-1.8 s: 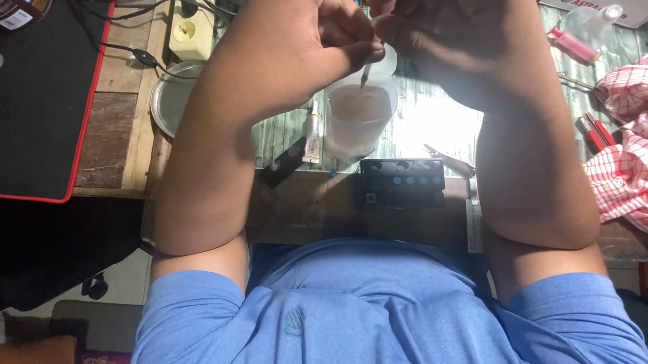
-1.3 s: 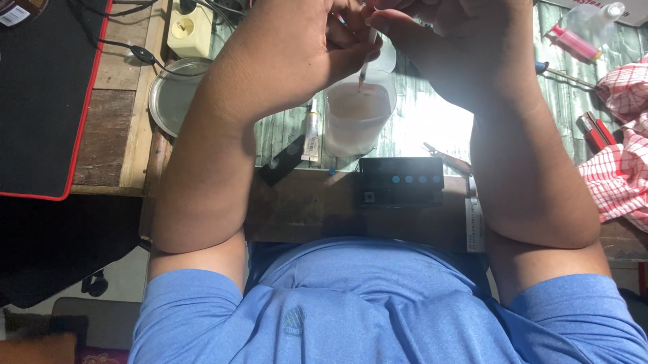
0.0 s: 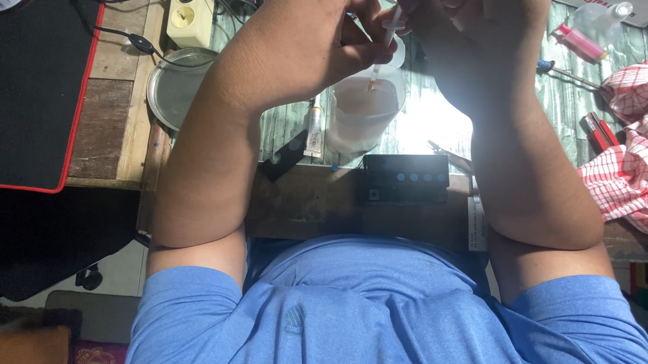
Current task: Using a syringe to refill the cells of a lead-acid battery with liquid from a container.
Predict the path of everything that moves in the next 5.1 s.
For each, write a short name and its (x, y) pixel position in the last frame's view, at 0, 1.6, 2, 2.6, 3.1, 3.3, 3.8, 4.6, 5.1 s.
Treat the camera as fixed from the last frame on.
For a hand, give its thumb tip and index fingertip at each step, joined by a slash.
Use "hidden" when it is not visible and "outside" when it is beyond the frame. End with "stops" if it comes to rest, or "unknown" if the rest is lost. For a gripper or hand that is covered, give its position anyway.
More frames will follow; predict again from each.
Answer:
small clear plastic syringe: (388, 40) (387, 44) (387, 39) (448, 42) (495, 144) (487, 158) (454, 167) (445, 173) (438, 172)
left hand: (390, 51)/(388, 33) (385, 48)/(402, 39) (381, 27)/(390, 17) (371, 147)/(376, 88) (379, 202)/(378, 162) (378, 205)/(372, 153) (373, 207)/(370, 151) (379, 206)/(370, 152) (379, 207)/(372, 150)

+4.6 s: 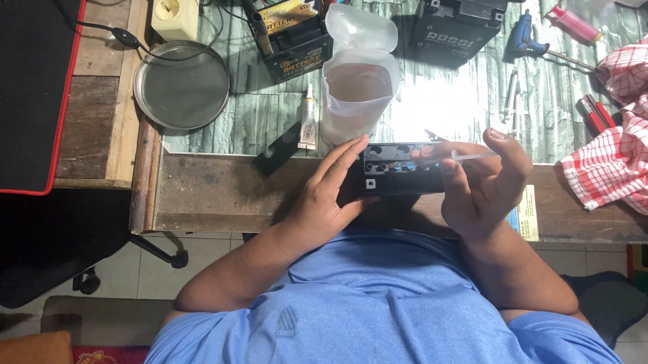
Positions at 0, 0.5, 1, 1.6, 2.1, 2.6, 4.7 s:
small clear plastic syringe: (441, 159) (435, 159) (428, 160) (546, 140) (565, 21) outside (391, 22)
left hand: (376, 197)/(364, 141) (375, 198)/(367, 139) (375, 198)/(367, 139) (355, 199)/(341, 158) (339, 120)/(313, 106) (403, 27)/outside (381, 36)/(377, 13)
right hand: (450, 162)/(484, 138) (441, 155)/(458, 135) (449, 155)/(445, 147) (606, 146)/(617, 134) (574, 11)/outside outside outside

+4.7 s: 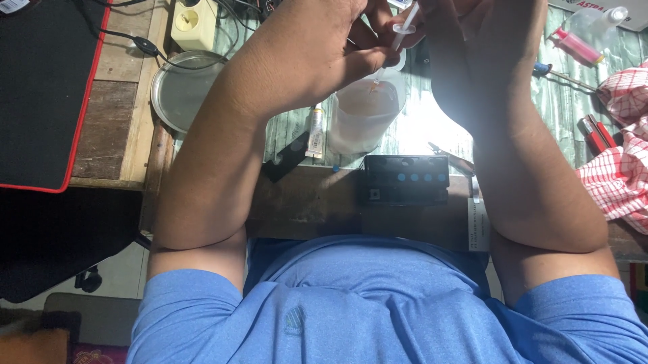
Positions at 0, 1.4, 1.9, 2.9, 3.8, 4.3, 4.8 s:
small clear plastic syringe: (396, 42) (399, 44) (395, 46) (386, 51) stops
left hand: (387, 54)/(384, 33) (391, 58)/(383, 34) (396, 62)/(391, 49) (355, 58)/(381, 40) (351, 58)/(378, 39) (349, 60)/(375, 38) (360, 68)/(377, 44)
right hand: outside outside (402, 7)/outside (378, 41)/(401, 15) (377, 45)/(406, 14) (378, 48)/(409, 11) (381, 50)/(411, 10)

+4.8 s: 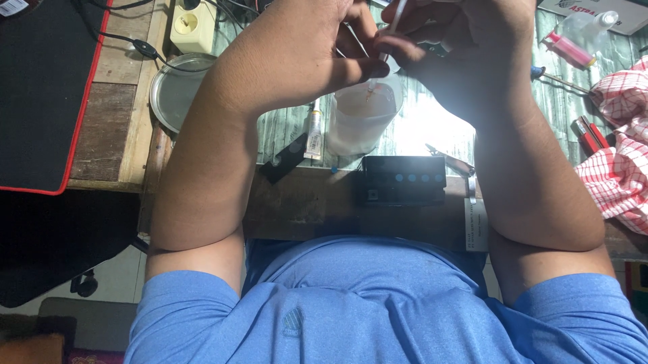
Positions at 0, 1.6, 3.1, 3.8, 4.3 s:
small clear plastic syringe: (386, 51) (477, 20) (456, 167) (443, 168) (439, 171)
left hand: (359, 70)/(375, 47) (316, 57)/(276, 40) (374, 210)/(370, 159) (380, 207)/(370, 157) (379, 207)/(370, 157)
right hand: (379, 53)/(409, 14) outside/(531, 1) (446, 166)/(507, 164) (443, 170)/(464, 161) (448, 170)/(488, 174)

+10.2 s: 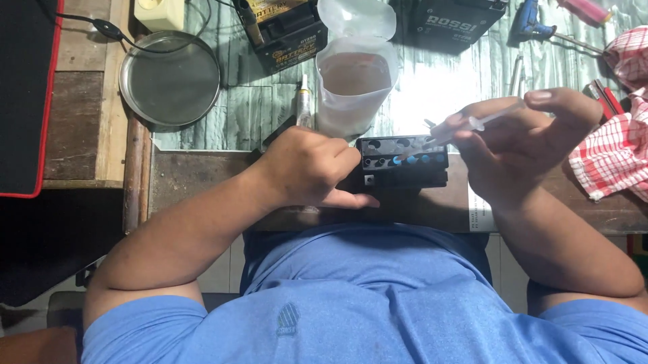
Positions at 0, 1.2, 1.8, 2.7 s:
small clear plastic syringe: (464, 128) (433, 154) (456, 139) outside
left hand: (372, 206)/(331, 170) (375, 203)/(331, 170) (364, 220)/(317, 177) (399, 20)/outside
right hand: (458, 115)/(530, 104) (443, 160)/(463, 151) (475, 124)/(514, 128) outside

